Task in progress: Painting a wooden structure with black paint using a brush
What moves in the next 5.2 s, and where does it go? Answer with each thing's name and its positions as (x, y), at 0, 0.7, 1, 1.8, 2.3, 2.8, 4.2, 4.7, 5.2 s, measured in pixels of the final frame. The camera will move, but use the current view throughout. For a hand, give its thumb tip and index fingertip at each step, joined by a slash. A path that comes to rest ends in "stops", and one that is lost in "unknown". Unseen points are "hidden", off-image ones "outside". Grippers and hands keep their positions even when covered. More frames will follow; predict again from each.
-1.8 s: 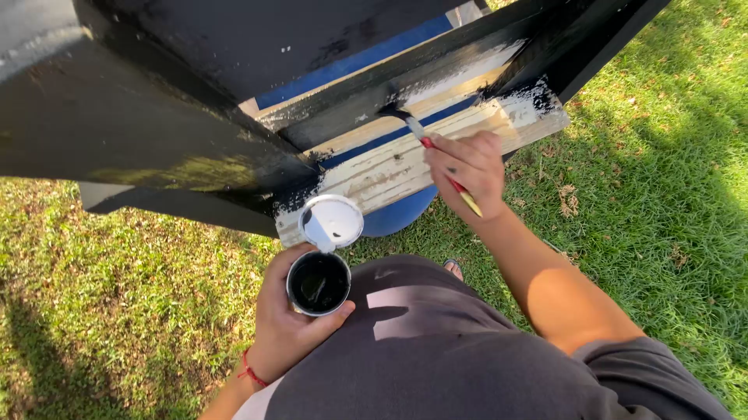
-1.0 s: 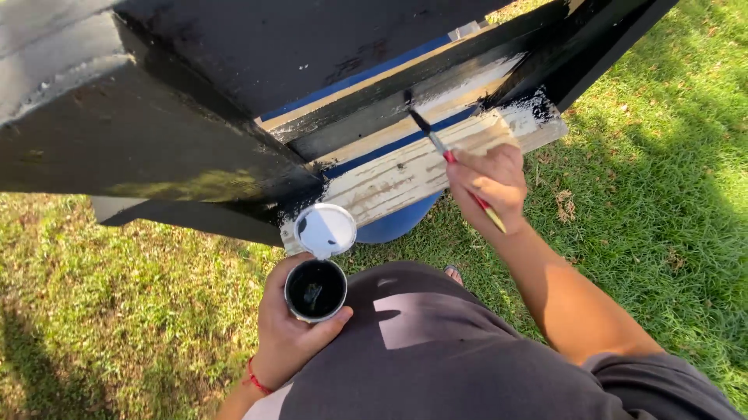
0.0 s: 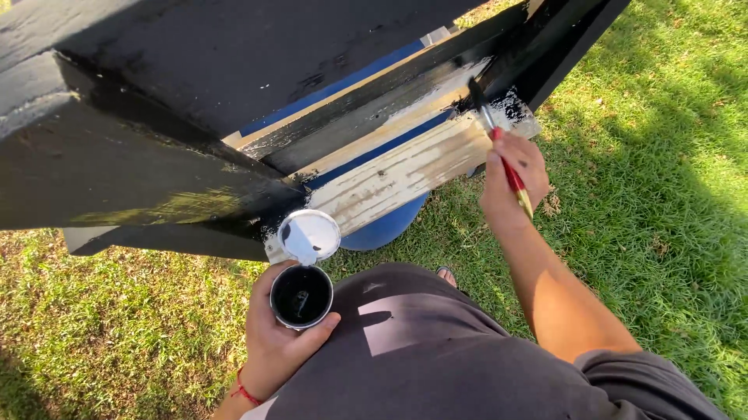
red-handled paintbrush: (500, 145) (454, 154) (407, 182) (462, 176) (464, 182) (485, 203) (471, 323) (408, 304) (478, 201)
small black paint pot with white flip lid: (302, 295) (304, 295) (310, 293) (320, 296) (310, 311) (316, 310) (340, 292) (339, 287) (333, 264)
left hand: (332, 316)/(291, 266) (335, 316)/(294, 263) (339, 314)/(300, 262) (348, 320)/(313, 266) (340, 332)/(300, 282) (346, 332)/(308, 280) (344, 280)/(327, 261) (341, 276)/(333, 260) (359, 290)/(320, 237)
right hand: (497, 148)/(494, 147) (445, 155)/(435, 158) (400, 175)/(394, 185) (467, 178)/(462, 169) (468, 164)/(458, 177) (491, 188)/(483, 200) (467, 368)/(443, 307) (371, 326)/(368, 290) (503, 186)/(500, 209)

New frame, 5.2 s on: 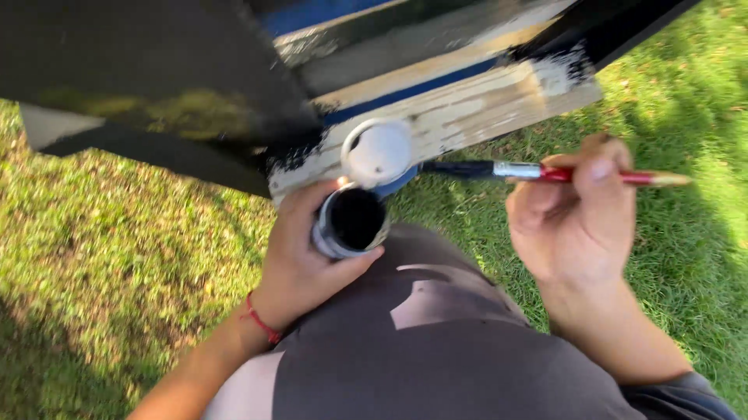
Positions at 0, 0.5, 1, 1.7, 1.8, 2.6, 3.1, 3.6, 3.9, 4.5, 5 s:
red-handled paintbrush: (552, 174) (516, 111) (549, 106) (573, 112) (559, 113) (519, 122) (528, 101) (573, 98) (452, 130) (473, 143) (428, 132)
small black paint pot with white flip lid: (352, 219) (316, 247) (310, 248) (301, 253) (303, 253) (301, 256) (304, 257) (299, 255) (305, 256) stops
left hand: (377, 252)/(341, 187) (346, 273)/(311, 213) (342, 274)/(303, 217) (335, 278)/(294, 221) (337, 279)/(295, 222) (335, 282)/(294, 223) (338, 283)/(299, 225) (334, 278)/(294, 223) (338, 281)/(298, 224) (334, 282)/(295, 228) (337, 282)/(305, 228)
right hand: (593, 161)/(577, 188) (509, 113)/(503, 112) (536, 115)/(547, 92) (567, 110)/(564, 94) (550, 116)/(555, 101) (514, 119)/(505, 104) (523, 96)/(520, 82) (574, 86)/(569, 85) (454, 125)/(442, 121) (474, 135)/(457, 135) (421, 139)/(429, 172)

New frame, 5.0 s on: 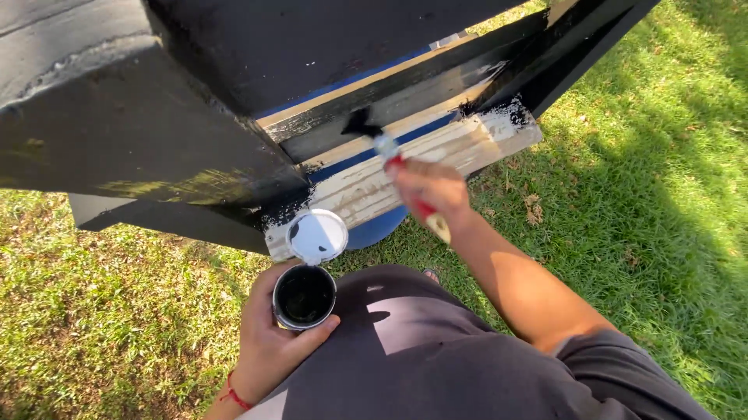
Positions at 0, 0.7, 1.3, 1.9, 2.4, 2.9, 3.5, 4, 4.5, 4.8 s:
red-handled paintbrush: (401, 175) (382, 200) (376, 198) (370, 194) (382, 190) (444, 167) (485, 148) (522, 144) (490, 144) (510, 141)
small black paint pot with white flip lid: (304, 295) (289, 301) (301, 303) (303, 307) (299, 308) (305, 305) (311, 294) (306, 292) (313, 289) (318, 286)
left hand: (333, 316)/(300, 269) (318, 324)/(281, 272) (330, 327)/(295, 273) (331, 330)/(300, 277) (328, 333)/(294, 278) (333, 327)/(298, 273) (343, 318)/(305, 262) (342, 317)/(300, 263) (351, 313)/(309, 261) (353, 311)/(313, 259)
right hand: (396, 181)/(406, 208) (383, 207)/(375, 201) (371, 198)/(367, 209) (377, 216)/(369, 214) (385, 195)/(388, 200) (444, 163)/(442, 170) (480, 151)/(464, 130) (518, 149)/(514, 131) (485, 139)/(476, 126) (504, 144)/(502, 122)

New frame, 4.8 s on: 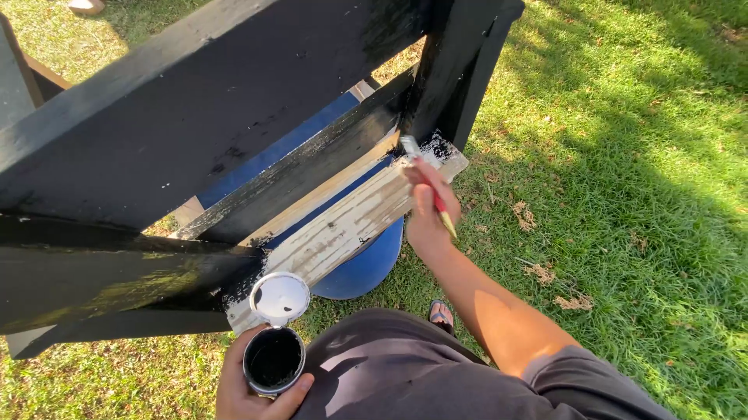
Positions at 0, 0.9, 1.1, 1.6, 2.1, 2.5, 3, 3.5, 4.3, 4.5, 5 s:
red-handled paintbrush: (427, 178) (422, 173) (405, 171) (416, 166) (429, 163) (404, 178) (416, 172) (420, 181) (429, 188) (397, 189) (404, 185)
left hand: (311, 375)/(267, 331) (305, 371)/(265, 326) (306, 368)/(266, 323) (297, 370)/(260, 326) (293, 374)/(258, 330) (291, 375)/(257, 329) (293, 378)/(258, 333) (310, 371)/(268, 329) (308, 375)/(261, 331) stops
right hand: (423, 182)/(415, 164) (415, 166)/(412, 167) (398, 171)/(400, 171) (411, 158)/(399, 157) (420, 212)/(419, 158) (402, 177)/(393, 175) (407, 171)/(401, 166) (417, 180)/(406, 183) (419, 187)/(410, 184) (390, 191)/(379, 183) (399, 183)/(387, 177)

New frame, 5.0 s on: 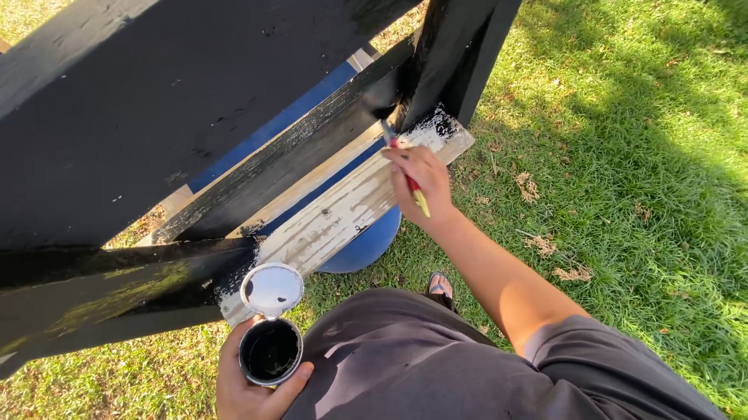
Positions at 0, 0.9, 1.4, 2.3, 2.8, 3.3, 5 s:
red-handled paintbrush: (402, 166) (396, 162) (413, 168) (404, 201) (405, 163) (347, 235) (402, 380)
small black paint pot with white flip lid: (270, 350) (260, 351) (261, 344) (257, 355) (259, 356) (269, 361) (301, 358)
left hand: (306, 368)/(252, 323) (299, 365)/(248, 321) (303, 362)/(241, 316) (299, 369)/(243, 326) (301, 372)/(245, 327) (306, 376)/(255, 331) (309, 344)/(280, 331)
right hand: (397, 163)/(384, 158) (385, 160)/(373, 154) (404, 168)/(388, 163) (392, 193)/(382, 201) (402, 166)/(391, 158) (339, 248)/(334, 245) (363, 402)/(351, 357)

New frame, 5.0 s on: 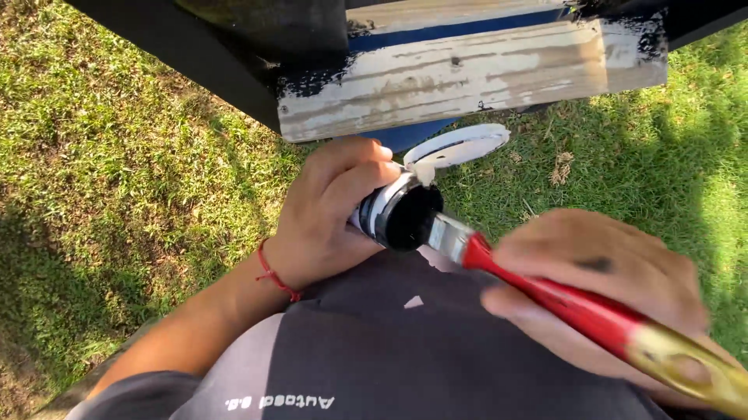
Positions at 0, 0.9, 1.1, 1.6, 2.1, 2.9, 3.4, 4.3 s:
red-handled paintbrush: (573, 306) (539, 91) (441, 60) (465, 40) (449, 36) (388, 75) (408, 58) (506, 19)
small black paint pot with white flip lid: (397, 212) (292, 224) (268, 248) (243, 240) (226, 234) (149, 217) (155, 210) (119, 219)
left hand: (408, 202)/(393, 169) (329, 241)/(282, 195) (306, 254)/(253, 223) (281, 250)/(223, 213) (264, 249)/(210, 208) (181, 239)/(146, 194) (177, 229)/(152, 191) (153, 250)/(107, 192)
right hand: (479, 297)/(502, 247) (538, 74)/(534, 87) (441, 48)/(436, 52) (461, 31)/(449, 38) (440, 24)/(425, 42) (382, 66)/(376, 75) (389, 51)/(385, 64) (494, 16)/(485, 27)

